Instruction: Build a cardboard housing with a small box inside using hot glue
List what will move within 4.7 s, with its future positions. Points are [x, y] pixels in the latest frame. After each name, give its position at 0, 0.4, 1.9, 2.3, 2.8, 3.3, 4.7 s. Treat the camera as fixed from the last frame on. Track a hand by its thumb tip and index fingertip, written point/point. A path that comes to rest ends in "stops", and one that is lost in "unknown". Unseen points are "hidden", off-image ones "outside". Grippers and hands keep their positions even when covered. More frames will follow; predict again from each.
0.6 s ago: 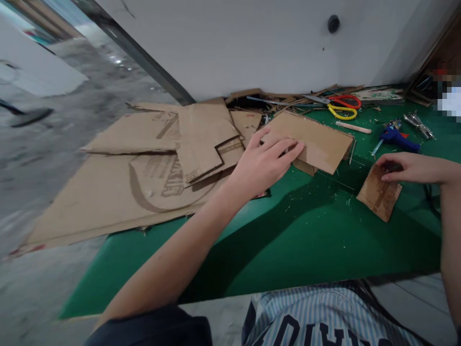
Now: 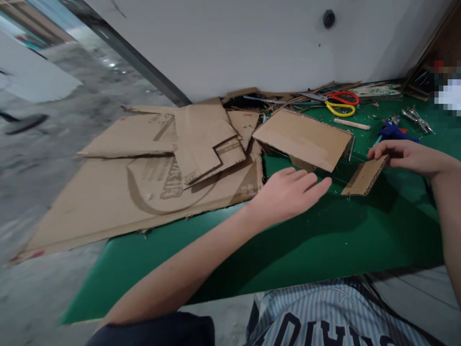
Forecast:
small rectangular cardboard piece: [365, 177] [365, 176] [362, 170] [363, 171] [363, 171] [360, 169] [360, 166]
left hand: [320, 188]/[326, 181] [342, 197]/[349, 179] [349, 153]/[357, 153] [349, 153]/[356, 163] [349, 151]/[354, 163] [351, 153]/[348, 159] [348, 150]/[353, 156]
right hand: [376, 166]/[372, 162] [375, 168]/[362, 162] [366, 165]/[359, 160] [362, 164]/[361, 162] [362, 165]/[362, 162] [363, 163]/[366, 155] [360, 160]/[365, 156]

